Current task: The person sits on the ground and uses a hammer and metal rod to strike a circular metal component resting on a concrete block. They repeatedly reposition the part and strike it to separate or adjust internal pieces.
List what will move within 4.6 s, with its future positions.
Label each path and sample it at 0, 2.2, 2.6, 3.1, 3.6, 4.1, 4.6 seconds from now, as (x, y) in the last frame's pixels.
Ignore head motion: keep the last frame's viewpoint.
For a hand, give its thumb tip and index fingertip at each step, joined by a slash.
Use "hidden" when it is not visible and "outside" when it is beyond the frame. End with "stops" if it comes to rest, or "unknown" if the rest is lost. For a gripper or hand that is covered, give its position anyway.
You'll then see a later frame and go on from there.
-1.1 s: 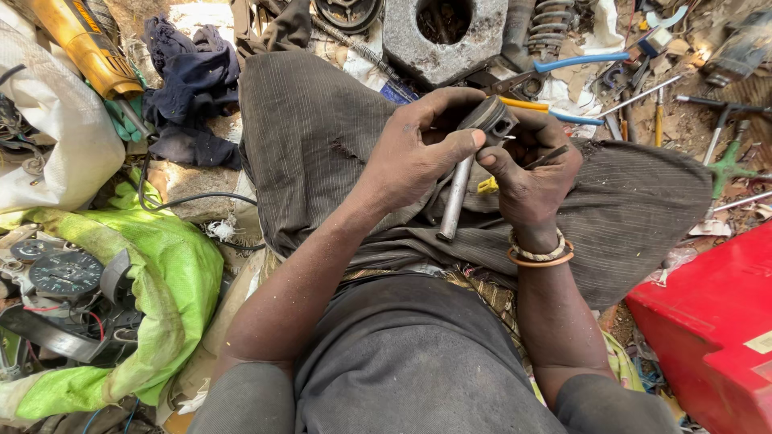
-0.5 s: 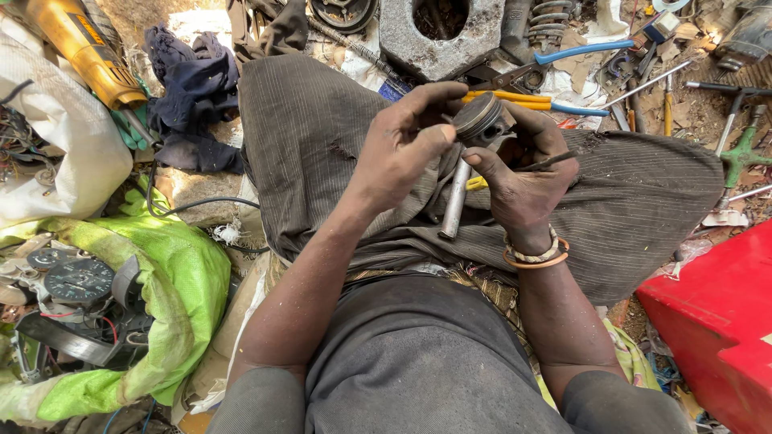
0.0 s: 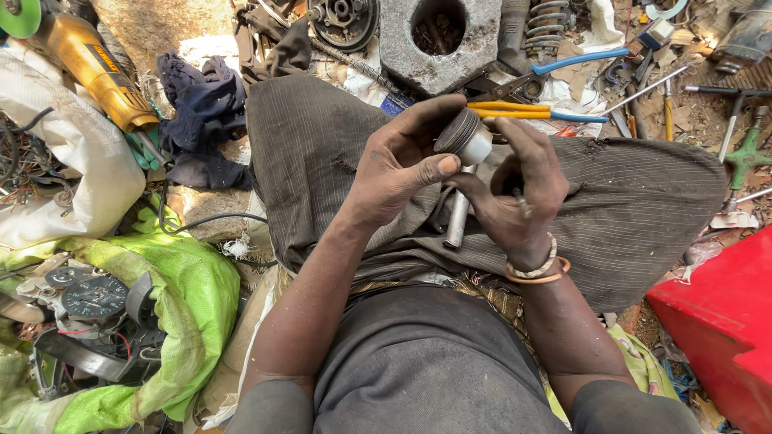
small metal engine piston: (464, 137) (360, 115) (374, 117) (398, 123) (405, 122) (407, 126) (411, 130)
yellow-handled screwdriver: (520, 200) outside outside (509, 254) (474, 199) (466, 198) (468, 193)
left hand: (450, 165)/(458, 100) (329, 99)/(362, 78) (344, 95)/(380, 90) (367, 113)/(400, 97) (388, 134)/(414, 97) (388, 137)/(413, 94) (386, 123)/(418, 97)
right hand: (450, 174)/(502, 123) outside outside (506, 233)/(498, 223) (435, 166)/(435, 140) (429, 167)/(431, 143) (439, 164)/(440, 137)

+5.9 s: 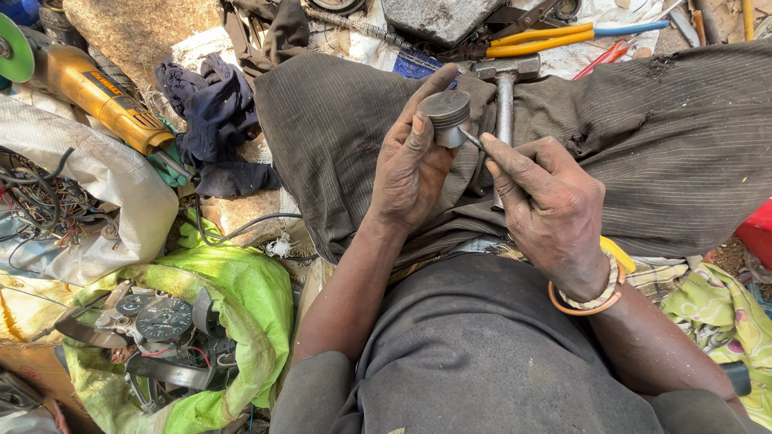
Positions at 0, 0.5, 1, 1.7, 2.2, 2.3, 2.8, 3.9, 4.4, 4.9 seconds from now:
small metal engine piston: (448, 117) (452, 111) (454, 110) (447, 115) (445, 118) (444, 118) (435, 127) (430, 147) (446, 158) (458, 142)
yellow-handled screwdriver: (545, 198) (549, 196) (553, 193) (556, 196) (560, 201) (564, 203) (580, 214) (562, 209) (554, 207) (566, 198)
left hand: (418, 119)/(444, 74) (421, 115)/(448, 73) (434, 129)/(453, 75) (467, 151)/(447, 70) (466, 156)/(445, 75) (466, 155)/(447, 76) (469, 156)/(446, 118) (468, 172)/(437, 143) (471, 198)/(470, 136) (463, 192)/(455, 89)
right hand: (485, 168)/(486, 137) (487, 167)/(487, 135) (490, 167)/(491, 134) (491, 174)/(481, 139) (491, 176)/(478, 143) (493, 177)/(477, 145) (516, 196)/(481, 154) (499, 170)/(485, 142) (493, 166)/(490, 139) (500, 157)/(512, 128)

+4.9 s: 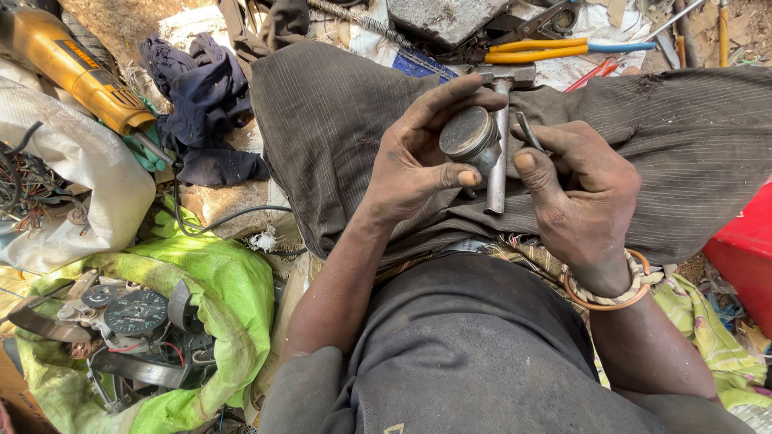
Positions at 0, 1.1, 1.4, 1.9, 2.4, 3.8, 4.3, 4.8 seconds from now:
small metal engine piston: (470, 137) (455, 154) (296, 126) (262, 154) (319, 166) (424, 168) (425, 171) (436, 186)
yellow-handled screwdriver: (573, 199) (523, 180) (474, 170) (180, 348) (383, 180) (498, 226) (502, 239) (510, 227)
left hand: (473, 187)/(469, 84) (445, 194)/(455, 121) (333, 153)/(285, 97) (266, 157)/(243, 132) (308, 195)/(293, 142) (414, 197)/(412, 140) (415, 196)/(418, 139) (387, 136)/(394, 130)
right hand: (510, 155)/(523, 127) (473, 152)/(470, 140) (429, 142)/(429, 133) (144, 327)/(100, 321) (327, 194)/(314, 125) (418, 204)/(454, 157) (422, 204)/(444, 166) (437, 214)/(472, 159)

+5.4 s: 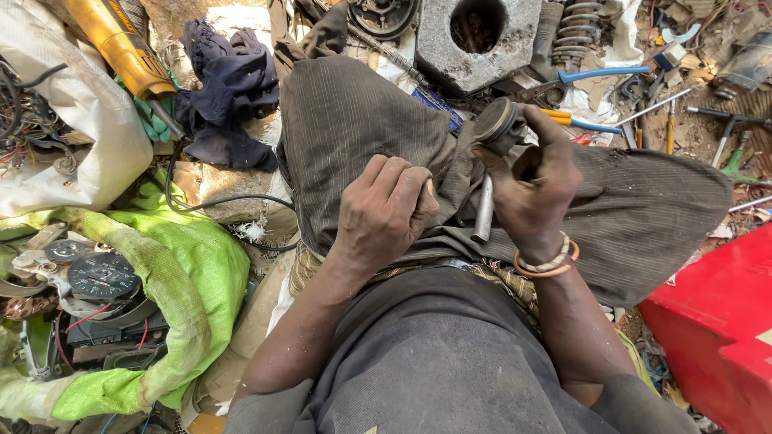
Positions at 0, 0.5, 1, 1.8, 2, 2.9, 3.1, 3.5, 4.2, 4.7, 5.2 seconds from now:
small metal engine piston: (498, 125) (533, 111) (518, 123) (643, 96) (696, 83) (539, 63) (540, 59) (534, 68) (634, 9) (507, 68) (591, 25)
yellow-handled screwdriver: hidden hidden (536, 191) (548, 180) (393, 75) (314, 45) stops
left hand: (437, 188)/(424, 178) (298, 210)/(290, 203) (119, 334)/(102, 342) (515, 205)/(506, 199) (397, 82)/(397, 78) (304, 69)/(297, 61) (304, 68)/(296, 57) (303, 66)/(297, 62) stops
right hand: (483, 151)/(531, 110) (503, 132)/(552, 97) (555, 126)/(519, 129) (667, 116)/(665, 97) (702, 78)/(702, 71) (562, 62)/(541, 57) (520, 80)/(566, 43) (508, 91)/(562, 59) (556, 35)/(623, 6) (511, 68)/(549, 47) (550, 43)/(578, 23)

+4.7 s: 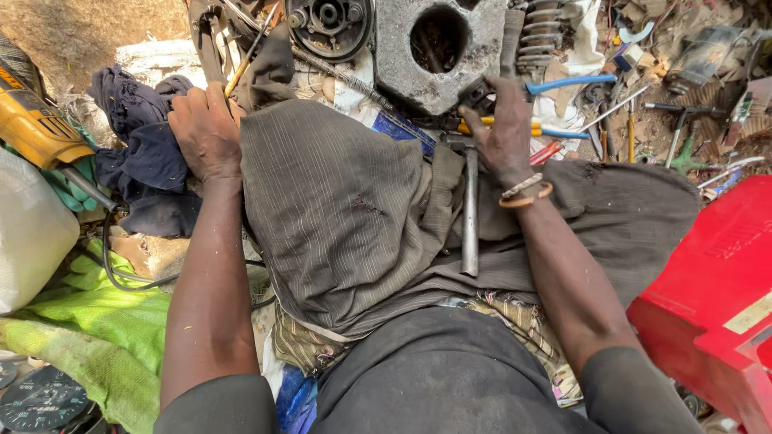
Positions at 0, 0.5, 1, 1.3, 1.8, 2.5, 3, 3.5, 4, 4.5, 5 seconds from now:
small metal engine piston: (479, 96) (583, 69) (478, 94) (546, 82) (485, 94) (502, 88) (502, 88) (499, 94) (510, 84) (501, 92) (488, 109)
yellow-handled screwdriver: (238, 75) (234, 69) (236, 73) (238, 81) (239, 74) (236, 74) (236, 73) (234, 77) (237, 76) (244, 76) (216, 80)
left hand: (224, 100)/(211, 93) (226, 101)/(215, 98) (229, 102)/(216, 95) (228, 104)/(217, 101) (230, 104)/(219, 98) (230, 105)/(218, 101) (227, 102)/(216, 98) (222, 97)/(212, 95) (223, 99)/(213, 91) (227, 99)/(216, 92) (326, 68)/(309, 28)
right hand: (483, 98)/(524, 72) (536, 88)/(567, 64) (469, 95)/(502, 68) (535, 95)/(556, 68) (478, 94)/(510, 69) (484, 98)/(520, 72) (491, 87)/(505, 73) (503, 83)/(512, 74) (499, 81)/(513, 66) (488, 85)/(508, 69) (494, 104)/(496, 86)

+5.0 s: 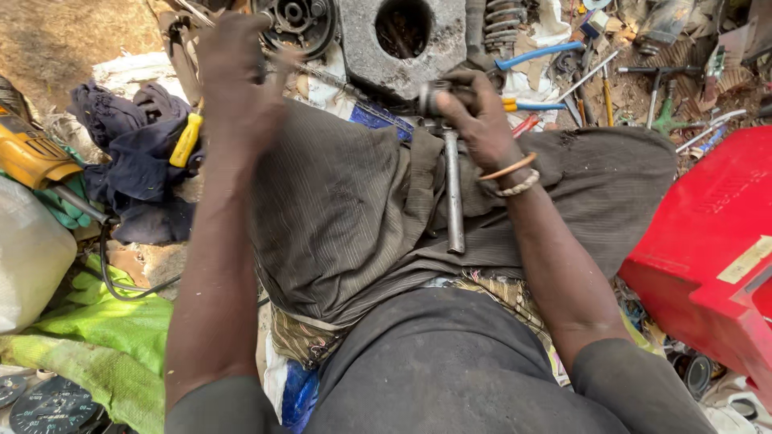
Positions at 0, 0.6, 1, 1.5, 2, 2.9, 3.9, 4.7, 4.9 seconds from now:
small metal engine piston: (442, 99) (357, 70) (385, 54) (490, 111) (497, 137) (474, 141) (305, 184) (131, 387) (340, 200)
yellow-handled pliers: (507, 105) (456, 113) (523, 136) (492, 226) (503, 225) (497, 264) (441, 266) (484, 121) (489, 136)
left hand: (289, 77)/(271, 44) (367, 48)/(357, 46) (373, 26)/(396, 17) (503, 66)/(529, 68) (521, 124)/(527, 117) (487, 123)/(503, 128) (318, 181)/(326, 180) (63, 383)/(113, 333) (286, 190)/(343, 158)
right hand: (444, 93)/(447, 78) (445, 126)/(465, 114) (527, 179)/(528, 129) (507, 254)/(471, 217) (521, 253)/(490, 221) (533, 280)/(470, 250) (463, 285)/(420, 251) (493, 108)/(487, 100) (538, 122)/(530, 97)

